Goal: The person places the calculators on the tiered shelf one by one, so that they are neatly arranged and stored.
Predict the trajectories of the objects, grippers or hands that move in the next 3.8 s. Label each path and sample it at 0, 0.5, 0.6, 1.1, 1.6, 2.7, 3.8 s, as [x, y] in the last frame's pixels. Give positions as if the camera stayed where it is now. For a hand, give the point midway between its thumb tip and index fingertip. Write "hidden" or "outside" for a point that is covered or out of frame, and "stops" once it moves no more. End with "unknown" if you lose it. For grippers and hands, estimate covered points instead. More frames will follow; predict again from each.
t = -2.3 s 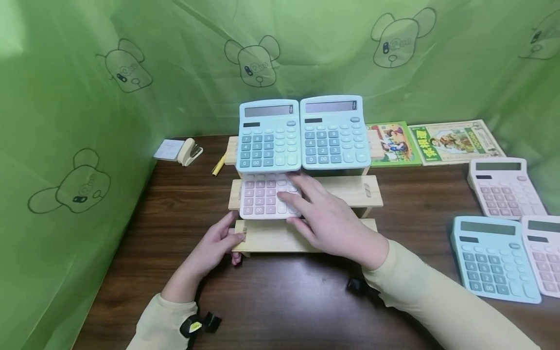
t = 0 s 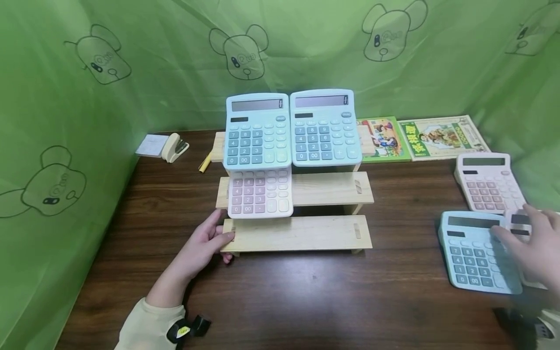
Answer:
pink calculator: [537, 248] [538, 248] [537, 248] [536, 244] [541, 228] [454, 204] [382, 206]
right hand: [518, 217] [534, 222] [532, 223] [529, 224] [540, 214] [432, 198] [362, 210]

